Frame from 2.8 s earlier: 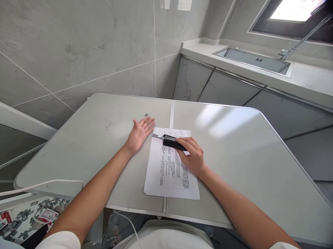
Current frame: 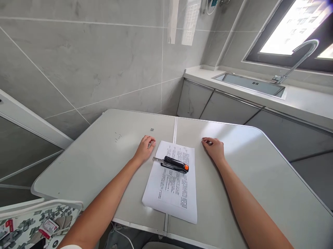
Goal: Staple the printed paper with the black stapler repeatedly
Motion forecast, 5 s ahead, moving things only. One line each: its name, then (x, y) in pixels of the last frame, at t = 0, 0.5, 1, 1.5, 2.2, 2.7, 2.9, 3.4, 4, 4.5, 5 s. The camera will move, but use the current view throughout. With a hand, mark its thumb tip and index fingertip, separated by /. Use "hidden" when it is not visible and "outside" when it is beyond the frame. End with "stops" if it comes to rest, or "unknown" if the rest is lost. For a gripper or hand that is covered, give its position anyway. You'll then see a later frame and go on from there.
black stapler with orange button: (174, 165) (174, 165) (174, 165) (174, 165) (172, 165) (173, 164) (173, 164) (173, 164) (176, 169) (175, 174) (187, 156)
small strip of staples: (152, 129) (152, 130) (153, 139) (154, 152) (156, 161) (155, 162) (155, 162) hidden hidden hidden hidden
left hand: (154, 142)/(156, 143) (151, 134)/(155, 129) (149, 143)/(156, 140) (157, 152)/(160, 148) (164, 165)/(164, 162) (164, 168)/(164, 164) (164, 167)/(164, 164) (163, 168)/(163, 165) (162, 174)/(158, 165) (168, 177)/(163, 170) (167, 161)/(171, 155)
right hand: (205, 142)/(203, 142) (209, 140)/(206, 137) (209, 141)/(206, 140) (201, 145)/(198, 146) (174, 168)/(171, 161) (174, 169)/(173, 165) (174, 168)/(173, 165) (174, 169)/(173, 164) (175, 175)/(175, 169) (174, 180)/(174, 172) (185, 159)/(186, 155)

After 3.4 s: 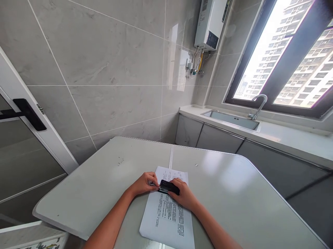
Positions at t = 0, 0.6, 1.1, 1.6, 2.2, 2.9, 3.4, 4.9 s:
black stapler with orange button: (169, 187) (171, 191) (169, 195) (180, 179) (196, 180) (190, 177) (189, 177) (196, 171)
printed white paper: (169, 207) (169, 207) (169, 207) (170, 203) (171, 207) (170, 219) (171, 221) (168, 214)
left hand: (160, 189)/(160, 187) (158, 195)/(156, 187) (163, 197)/(160, 191) (164, 184)/(167, 178) (164, 188)/(168, 180) (165, 195)/(169, 187) (165, 195)/(169, 187) (162, 191)/(166, 184)
right hand: (170, 192)/(169, 187) (170, 196)/(170, 191) (168, 199)/(169, 193) (179, 181)/(180, 178) (193, 182)/(193, 179) (189, 177)/(183, 170) (187, 177)/(182, 171) (196, 174)/(195, 171)

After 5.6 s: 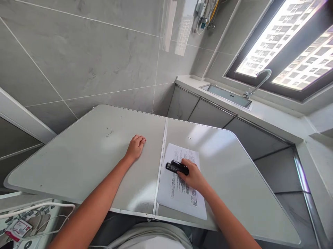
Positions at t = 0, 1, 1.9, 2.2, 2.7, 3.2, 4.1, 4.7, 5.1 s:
black stapler with orange button: (177, 168) (192, 174) (166, 180) (148, 169) (132, 161) stops
printed white paper: (182, 181) (196, 184) (171, 189) (152, 181) (136, 173) stops
small strip of staples: (190, 138) (190, 138) (190, 138) (190, 138) (190, 138) (190, 138) (190, 138) (190, 138) (182, 137)
left hand: (144, 139)/(146, 142) (142, 138)/(144, 142) (139, 137)/(141, 141) (140, 135)/(138, 139) (130, 132)/(131, 135) (134, 136)/(134, 139) (135, 141)/(136, 140) stops
right hand: (180, 172)/(183, 171) (215, 152)/(216, 156) (168, 186)/(163, 177) (150, 175)/(147, 168) (133, 168)/(132, 160) (134, 167)/(132, 158) (134, 167)/(132, 158) (132, 167)/(132, 158) (174, 138)/(175, 136)

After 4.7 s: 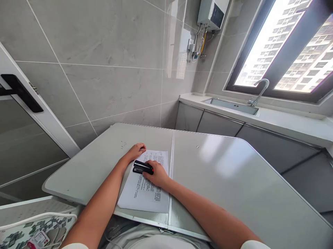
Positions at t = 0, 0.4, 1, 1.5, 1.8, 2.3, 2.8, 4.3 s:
small strip of staples: (198, 147) (190, 146) (177, 145) (161, 144) (152, 143) stops
left hand: (145, 150)/(146, 151) (145, 151)/(146, 151) (145, 150)/(145, 150) (141, 145)/(132, 150) (142, 149)/(130, 149) (142, 150)/(131, 148) (142, 151)/(132, 148) (130, 138)/(128, 148)
right hand: (143, 174)/(144, 166) (182, 147)/(183, 146) (179, 145)/(175, 144) (149, 145)/(150, 144) (170, 137)/(177, 143) (195, 146)/(203, 150) stops

